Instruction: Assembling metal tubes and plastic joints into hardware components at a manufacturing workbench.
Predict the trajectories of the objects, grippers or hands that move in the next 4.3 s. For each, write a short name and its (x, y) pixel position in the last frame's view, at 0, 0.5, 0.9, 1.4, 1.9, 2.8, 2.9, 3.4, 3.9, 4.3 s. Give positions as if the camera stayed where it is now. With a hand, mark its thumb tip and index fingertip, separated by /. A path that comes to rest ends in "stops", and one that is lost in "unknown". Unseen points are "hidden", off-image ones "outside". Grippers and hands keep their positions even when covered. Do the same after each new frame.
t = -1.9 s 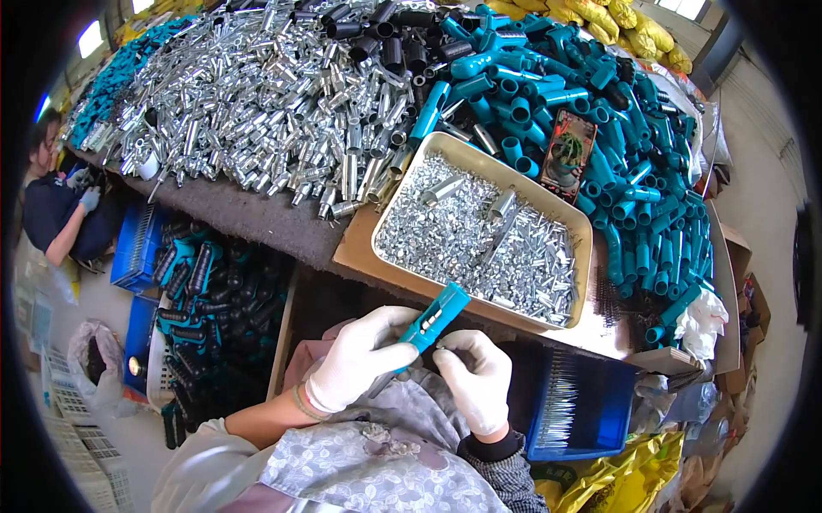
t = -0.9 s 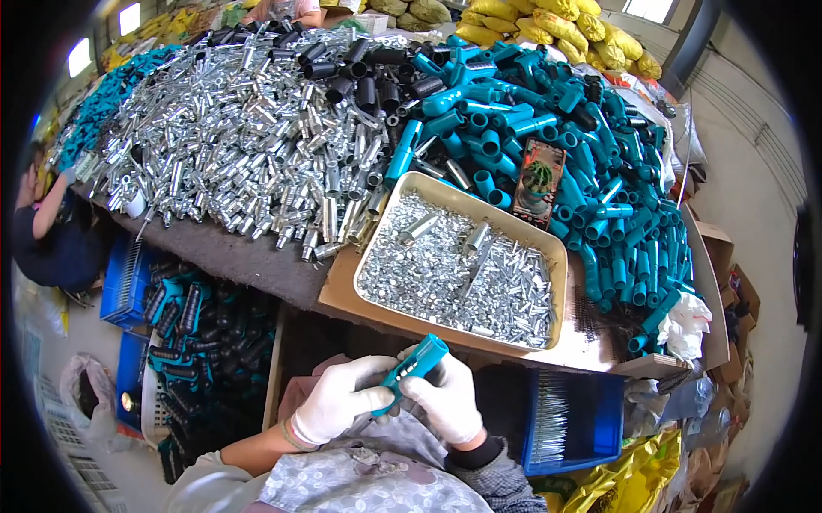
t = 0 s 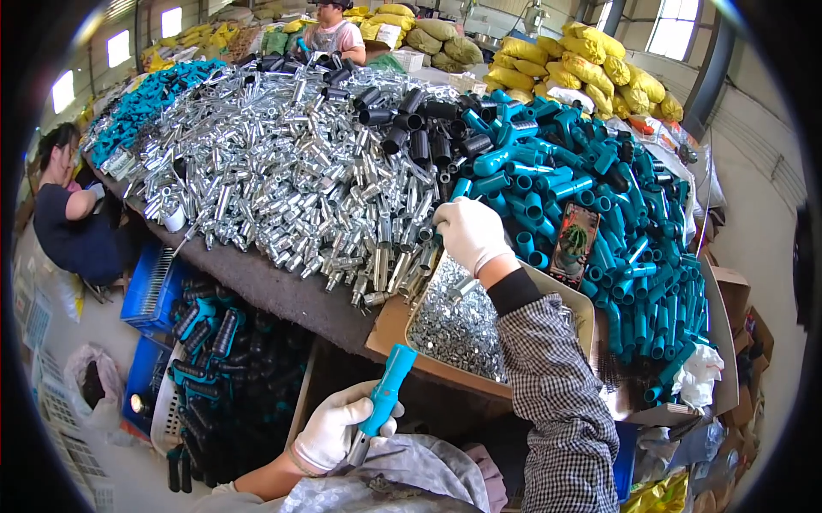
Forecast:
teal slotted barrel with metal tube insert: (384, 395) (373, 378) (410, 392) (448, 443) (468, 449) (450, 430) (451, 422) (456, 429) (442, 428) (437, 422)
black grip sleeve: hidden (431, 156) (472, 278) (481, 414) (488, 447) (471, 424) (471, 416) (478, 424) (465, 423) (459, 417)
dark coil spring: hidden hidden hidden hidden hidden hidden (511, 413) (518, 413) (504, 409) (496, 403)
left hand: (370, 399)/(394, 386) (355, 383)/(382, 378) (395, 401)/(411, 388) (451, 437)/(461, 429) (483, 471)/(490, 429) (470, 450)/(474, 410) (472, 443)/(473, 400) (475, 455)/(480, 404) (465, 450)/(468, 404) (459, 445)/(460, 399)
right hand: (445, 222)/(445, 223) (432, 152)/(450, 149) (476, 280)/(475, 250) (477, 427)/(496, 387) (564, 411)/(561, 403) (586, 372)/(585, 365) (526, 415)/(526, 411) (603, 281)/(616, 263) (606, 261)/(618, 250) (626, 309)/(628, 307)

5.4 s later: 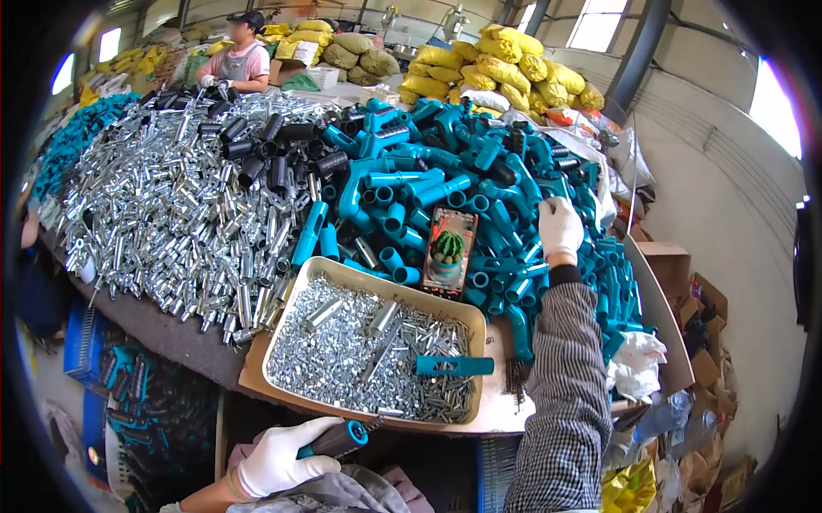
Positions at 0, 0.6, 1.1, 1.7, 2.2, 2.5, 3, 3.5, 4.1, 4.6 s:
teal slotted barrel with metal tube insert: (319, 446) (325, 447) (307, 471) (275, 482) (274, 496) (276, 492) (282, 496) (257, 454) (276, 471) (276, 467)
black grip sleeve: (338, 440) (347, 439) (330, 465) (298, 484) (294, 507) (304, 496) (303, 502) (268, 453) (287, 474) (296, 473)
teal and black pistol-grip handle: hidden (558, 340) (434, 441) (364, 487) (373, 474) (365, 502) (384, 497) (319, 439) (329, 469) (360, 485)
left hand: (345, 468)/(336, 419) (347, 469)/(345, 420) (335, 494)/(331, 447) (295, 506)/(300, 463) outside/(306, 495) outside/(313, 487) (291, 507)/(296, 479) (296, 476)/(285, 460) (301, 484)/(301, 465) (283, 472)/(285, 461)
right hand: (542, 203)/(550, 204) (532, 337)/(514, 326) (380, 461)/(371, 438) (368, 507)/(351, 460) outside (357, 511)/(337, 492) (411, 465)/(390, 438) (362, 496)/(346, 479) (358, 512)/(337, 490) (389, 450)/(367, 448)

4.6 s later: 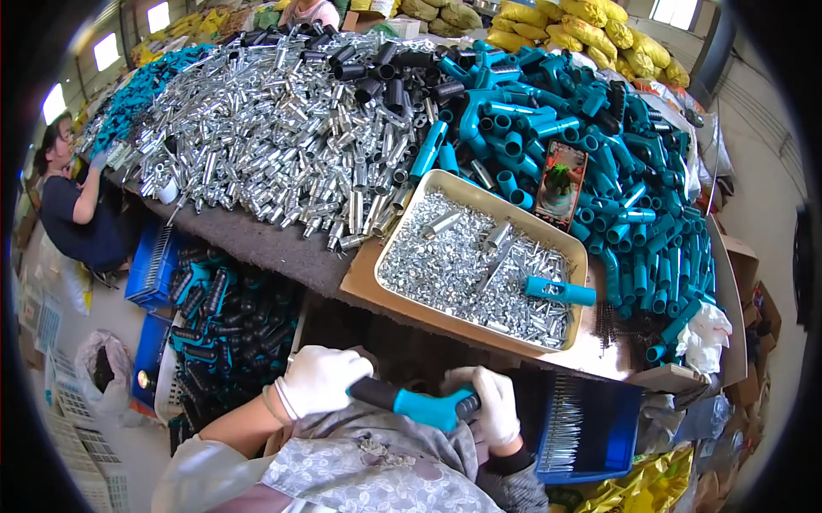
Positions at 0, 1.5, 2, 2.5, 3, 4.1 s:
teal slotted barrel with metal tube insert: (352, 386) (404, 375) (407, 382) (409, 399) (407, 409) (410, 403)
black grip sleeve: (375, 392) (423, 393) hidden hidden hidden hidden
teal and black pistol-grip handle: (441, 409) (476, 415) (491, 419) (470, 416) hidden (482, 417)
metal nozzle tip: hidden (358, 329) (358, 341) (364, 361) (364, 376) (367, 382)
left hand: (359, 392)/(363, 380) (367, 339)/(364, 323) (372, 354)/(368, 336) (378, 383)/(377, 358) (370, 403)/(392, 371) (360, 390)/(371, 375)
right hand: (480, 370)/(455, 369) (393, 387)/(403, 351) (396, 391)/(402, 359) (390, 404)/(392, 383) (392, 414)/(382, 404) (388, 409)/(392, 385)

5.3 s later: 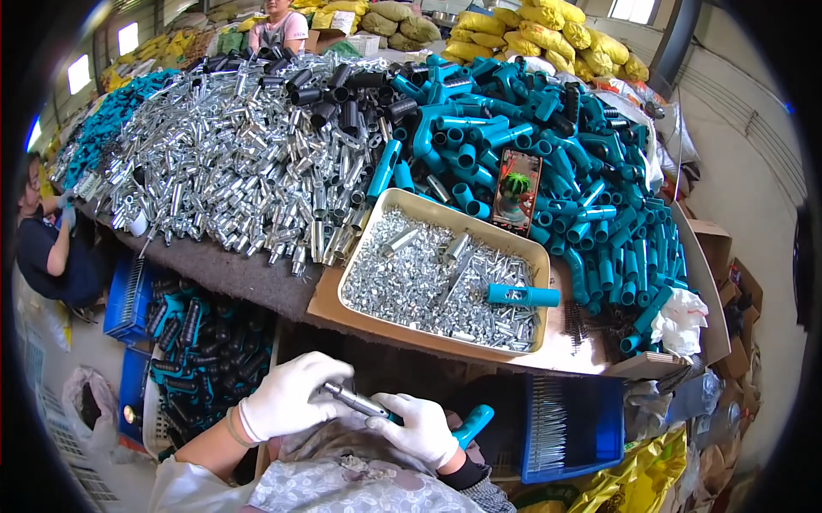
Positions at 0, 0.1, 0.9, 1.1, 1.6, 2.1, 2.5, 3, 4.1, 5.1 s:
teal slotted barrel with metal tube insert: (390, 417) (388, 419) (398, 396) hidden hidden hidden hidden hidden hidden hidden
teal and black pistol-grip handle: (470, 427) (465, 427) (355, 417) (366, 423) (370, 422) hidden hidden hidden hidden hidden
left hand: (344, 408)/(349, 390) (348, 410)/(347, 392) (360, 430)/(362, 394) (369, 431)/(375, 404) (381, 424)/(380, 403) (385, 409)/(375, 393) (386, 408)/(381, 397) (402, 400)/(398, 390) (175, 453)/(169, 450) (332, 245)/(314, 235)
right hand: (368, 422)/(374, 400) (369, 425)/(372, 406) (428, 362)/(417, 366) (378, 378)/(378, 370) (376, 379)/(374, 371) (373, 381)/(375, 375) (373, 390)/(380, 382) (397, 361)/(395, 360) (413, 380)/(405, 386) (458, 267)/(455, 264)

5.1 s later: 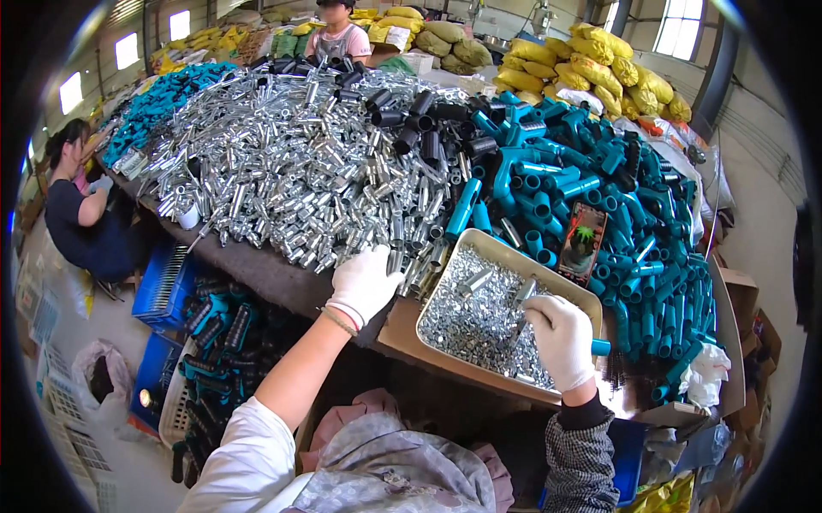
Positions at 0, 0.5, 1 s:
hollow silver metal tube: (393, 264) (436, 308) (425, 377)
left hand: (401, 273)/(382, 260) (427, 299)/(427, 282) (419, 182)/(425, 170)
right hand: (529, 312)/(526, 308) (424, 331)/(440, 294) (414, 392)/(416, 382)

